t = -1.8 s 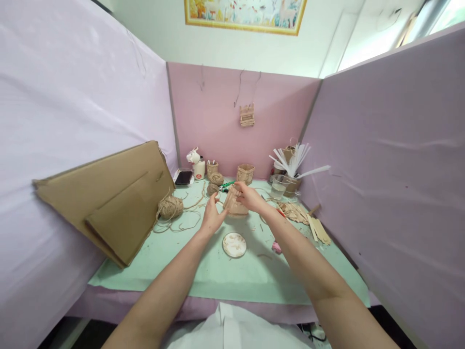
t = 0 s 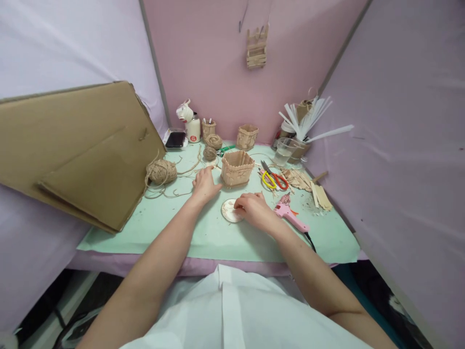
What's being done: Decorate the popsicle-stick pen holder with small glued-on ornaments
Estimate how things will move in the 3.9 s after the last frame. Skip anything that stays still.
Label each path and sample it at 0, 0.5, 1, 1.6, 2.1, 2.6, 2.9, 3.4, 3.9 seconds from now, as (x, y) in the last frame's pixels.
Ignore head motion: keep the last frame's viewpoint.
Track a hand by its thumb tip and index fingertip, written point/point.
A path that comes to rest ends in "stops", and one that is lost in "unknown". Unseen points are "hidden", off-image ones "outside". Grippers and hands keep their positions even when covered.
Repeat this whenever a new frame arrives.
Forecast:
small pale ornament: hidden (234, 208) (240, 189) (239, 182) (249, 180) (247, 183) stops
left hand: (220, 185)/(213, 167) (224, 181)/(223, 174) (236, 191)/(237, 193) (240, 184)/(238, 187) (233, 195)/(236, 196) (242, 203)/(238, 204) (240, 202)/(238, 204) (238, 200)/(238, 204) (236, 199)/(237, 201)
right hand: (241, 208)/(237, 213) (240, 207)/(237, 211) (245, 191)/(240, 191) (241, 182)/(242, 181) (251, 177)/(252, 179) (249, 180)/(250, 181) (249, 180)/(250, 181) (250, 181)/(251, 182) (250, 185)/(251, 185)

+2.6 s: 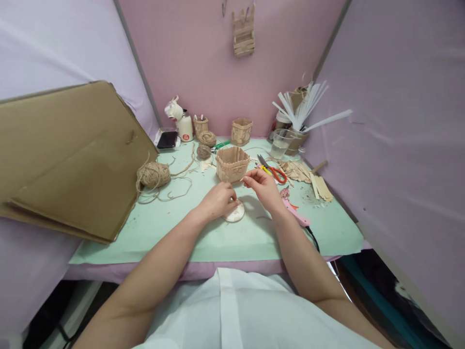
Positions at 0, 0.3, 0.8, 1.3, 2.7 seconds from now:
small cream ornament: hidden hidden hidden (233, 197) (237, 187)
left hand: (239, 201)/(235, 202) (237, 201)/(235, 203) (235, 199)/(235, 203) (233, 198)/(234, 199) (237, 189)/(236, 191)
right hand: (244, 177)/(246, 179) (244, 177)/(246, 178) (245, 178)/(246, 179) (246, 182)/(246, 182) (253, 202)/(251, 204)

